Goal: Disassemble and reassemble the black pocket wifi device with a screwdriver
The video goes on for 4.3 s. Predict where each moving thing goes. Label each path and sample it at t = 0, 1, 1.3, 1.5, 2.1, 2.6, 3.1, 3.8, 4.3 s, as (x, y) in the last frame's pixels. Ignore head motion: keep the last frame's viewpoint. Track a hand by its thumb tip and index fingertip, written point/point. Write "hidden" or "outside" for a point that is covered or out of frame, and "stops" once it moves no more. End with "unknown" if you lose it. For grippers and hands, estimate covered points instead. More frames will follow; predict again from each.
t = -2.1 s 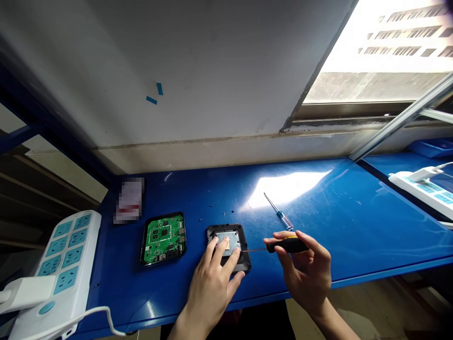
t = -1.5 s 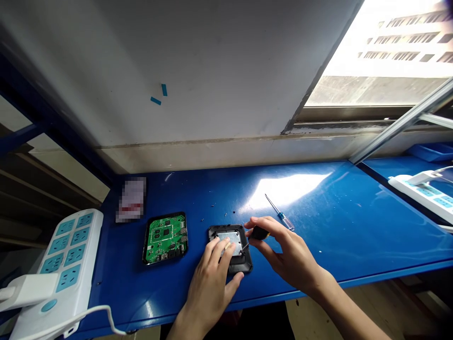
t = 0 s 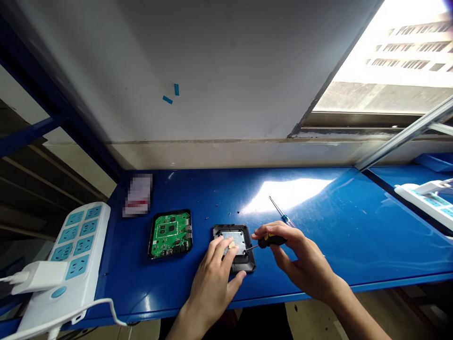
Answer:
left hand: (237, 269)/(239, 248) (236, 269)/(240, 246) (235, 269)/(239, 246) (235, 268)/(238, 247) (236, 269)/(238, 248) (235, 268)/(238, 246) (235, 268)/(238, 246) (229, 264)/(225, 233) (230, 263)/(221, 231)
right hand: (273, 244)/(265, 231) (265, 245)/(262, 231) (272, 242)/(260, 224) (272, 238)/(263, 217) (270, 239)/(261, 217) (271, 238)/(258, 217) (273, 238)/(260, 219) (272, 239)/(270, 220) (269, 240)/(264, 216)

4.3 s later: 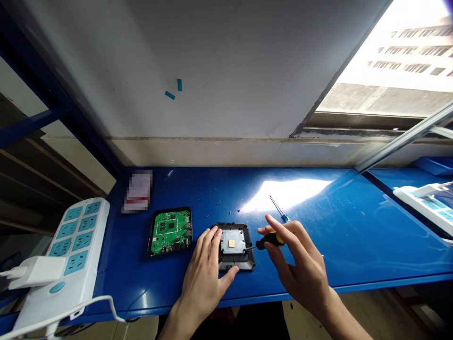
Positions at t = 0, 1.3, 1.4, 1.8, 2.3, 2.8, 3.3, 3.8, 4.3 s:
right hand: (270, 239)/(267, 216) (271, 243)/(265, 224) (278, 243)/(270, 220) (268, 245)/(266, 230) (269, 245)/(266, 226) (266, 244)/(264, 232) (267, 243)/(265, 230) (265, 246)/(265, 233) (269, 242)/(265, 229)

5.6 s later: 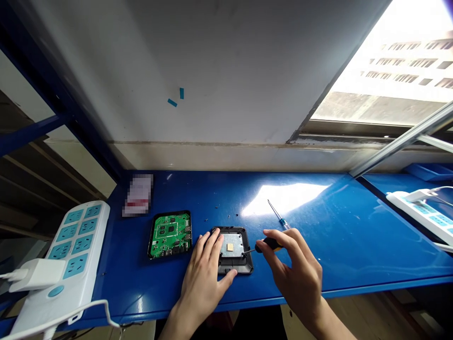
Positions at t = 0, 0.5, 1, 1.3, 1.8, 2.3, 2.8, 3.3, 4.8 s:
black and yellow screwdriver: (263, 246) (266, 235) (267, 211) (265, 210) (268, 221) (250, 226) stops
right hand: (264, 240)/(263, 234) (266, 232)/(272, 213) (269, 211)/(277, 201) (267, 209)/(276, 200) (275, 218)/(282, 206) (258, 216)/(260, 208) (257, 216)/(259, 208) (256, 216)/(258, 208) (259, 221)/(263, 210)

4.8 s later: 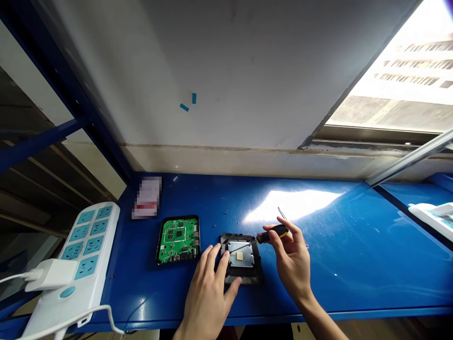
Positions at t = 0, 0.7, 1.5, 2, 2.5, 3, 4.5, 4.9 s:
black and yellow screwdriver: (263, 237) (259, 240) (232, 237) (235, 240) (235, 241) (237, 241) (237, 244) (241, 245)
right hand: (271, 231)/(275, 219) (265, 239)/(267, 221) (236, 243)/(219, 222) (241, 240)/(227, 219) (241, 241)/(225, 221) (243, 239)/(231, 217) (239, 244)/(230, 230) (234, 248)/(234, 228)

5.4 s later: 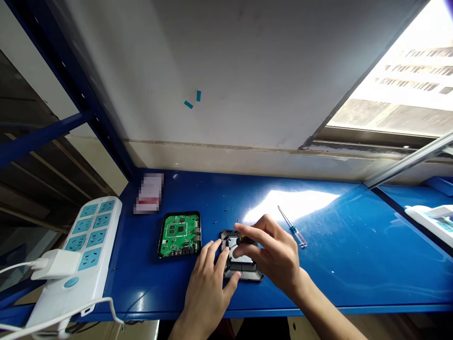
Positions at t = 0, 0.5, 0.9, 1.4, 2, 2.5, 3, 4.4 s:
black and yellow screwdriver: (243, 241) (243, 242) (242, 242) (239, 244) (240, 238) (243, 239) (238, 238) (277, 215)
right hand: (235, 243)/(234, 224) (236, 243)/(237, 228) (238, 246)/(232, 218) (237, 248)/(228, 221) (235, 242)/(232, 223) (238, 243)/(235, 217) (240, 245)/(229, 222) (275, 206)/(279, 194)

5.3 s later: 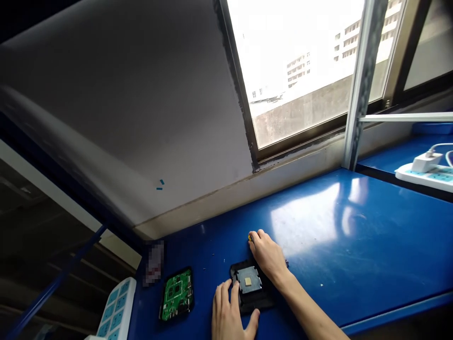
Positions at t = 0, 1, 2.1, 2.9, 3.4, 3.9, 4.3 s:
black device cover with metal plate: (251, 285) (224, 294) (185, 297) stops
green circuit board: (177, 295) (194, 310) (214, 296) (214, 295) (212, 293) (211, 293) (212, 289)
black device shell: (177, 297) (194, 313) (213, 298) stops
left hand: (249, 306)/(239, 282) outside/(194, 328) (209, 325)/(201, 280) (210, 328)/(200, 270) stops
right hand: (252, 238)/(250, 237) (238, 308)/(230, 304) (240, 323)/(222, 285) (237, 319)/(227, 289) (234, 315)/(217, 283) (233, 299)/(215, 260) (231, 294)/(215, 255)

